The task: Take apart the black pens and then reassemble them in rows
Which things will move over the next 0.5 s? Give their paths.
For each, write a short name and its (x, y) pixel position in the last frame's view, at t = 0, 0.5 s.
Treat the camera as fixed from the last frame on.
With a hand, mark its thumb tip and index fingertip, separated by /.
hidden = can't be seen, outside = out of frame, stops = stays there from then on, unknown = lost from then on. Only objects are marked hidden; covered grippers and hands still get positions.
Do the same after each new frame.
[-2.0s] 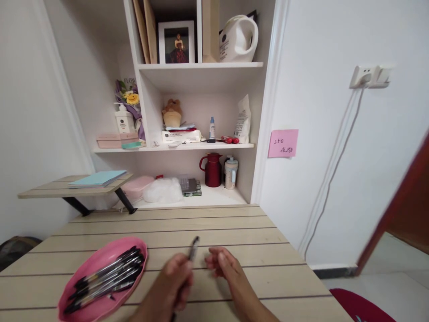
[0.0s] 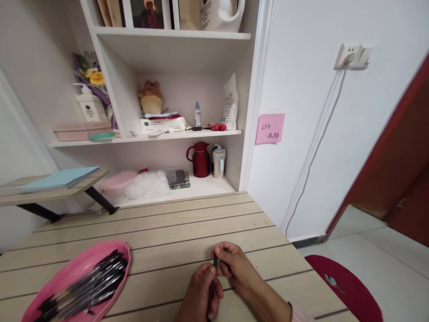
black pen with clear barrel: (213, 281) (207, 274)
left hand: (219, 264)/(221, 276) (207, 259)/(208, 259)

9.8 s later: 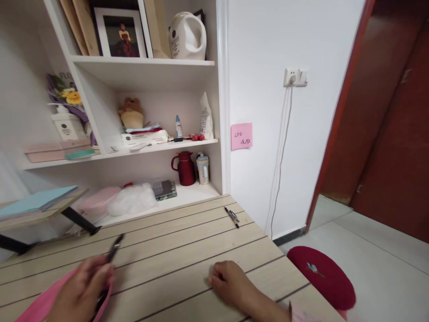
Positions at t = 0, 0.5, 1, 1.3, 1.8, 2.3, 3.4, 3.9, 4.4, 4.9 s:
black pen with clear barrel: (107, 264) (201, 283) (200, 290) (197, 290) (198, 288) (198, 290) (194, 292) (189, 291) stops
black pen cap: hidden hidden (214, 248) (208, 251) (209, 250) (209, 250) (214, 244) (208, 256) (205, 255) (204, 253)
left hand: (117, 266)/(111, 265) (206, 275)/(208, 280) (206, 275)/(208, 273) (204, 272)/(202, 279) (202, 268)/(204, 277) (201, 269)/(203, 277) (195, 267)/(200, 274) (195, 267)/(195, 274) (197, 269)/(196, 266) (195, 270)/(195, 269)
right hand: (209, 279)/(215, 289) (201, 246)/(199, 261) (210, 235)/(211, 243) (196, 253)/(204, 261) (198, 250)/(205, 260) (198, 255)/(202, 262) (203, 247)/(204, 246) (196, 268)/(198, 265) (193, 259)/(199, 261) (200, 255)/(199, 257)

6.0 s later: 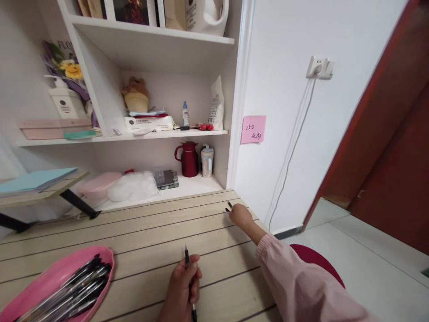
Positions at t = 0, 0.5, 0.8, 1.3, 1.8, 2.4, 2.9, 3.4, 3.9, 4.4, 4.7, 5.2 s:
black pen with clear barrel: (190, 284) (191, 281) (191, 282) (191, 282) (191, 282) (192, 282) (192, 280) (195, 257) (228, 212) stops
left hand: (199, 262)/(198, 260) (200, 262)/(199, 260) (201, 262)/(200, 261) (200, 263)/(200, 261) (200, 262)/(200, 261) (200, 263)/(201, 260) (195, 258)/(200, 259) (189, 255)/(190, 245) (194, 257)/(199, 252) stops
right hand: (234, 214)/(232, 214) (231, 211)/(231, 208) (237, 209)/(235, 209) (243, 214)/(238, 214) (238, 217)/(235, 215) (237, 218)/(232, 213) (245, 218)/(244, 221) (209, 275)/(208, 278) (234, 225)/(232, 223) stops

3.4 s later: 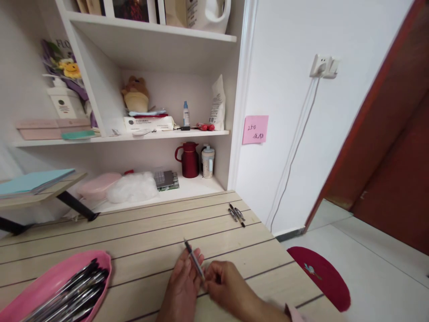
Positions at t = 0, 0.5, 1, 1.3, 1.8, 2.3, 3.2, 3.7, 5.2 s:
black pen with clear barrel: (196, 263) (229, 214) stops
left hand: (189, 260)/(191, 250) (195, 263)/(199, 257) stops
right hand: (210, 282)/(209, 284) (236, 228)/(234, 226) (236, 226)/(235, 225) (235, 226)/(234, 224) (236, 225)/(236, 226) (237, 225)/(237, 225) (205, 286)/(207, 291) (198, 271)/(200, 283) (223, 222)/(225, 225)

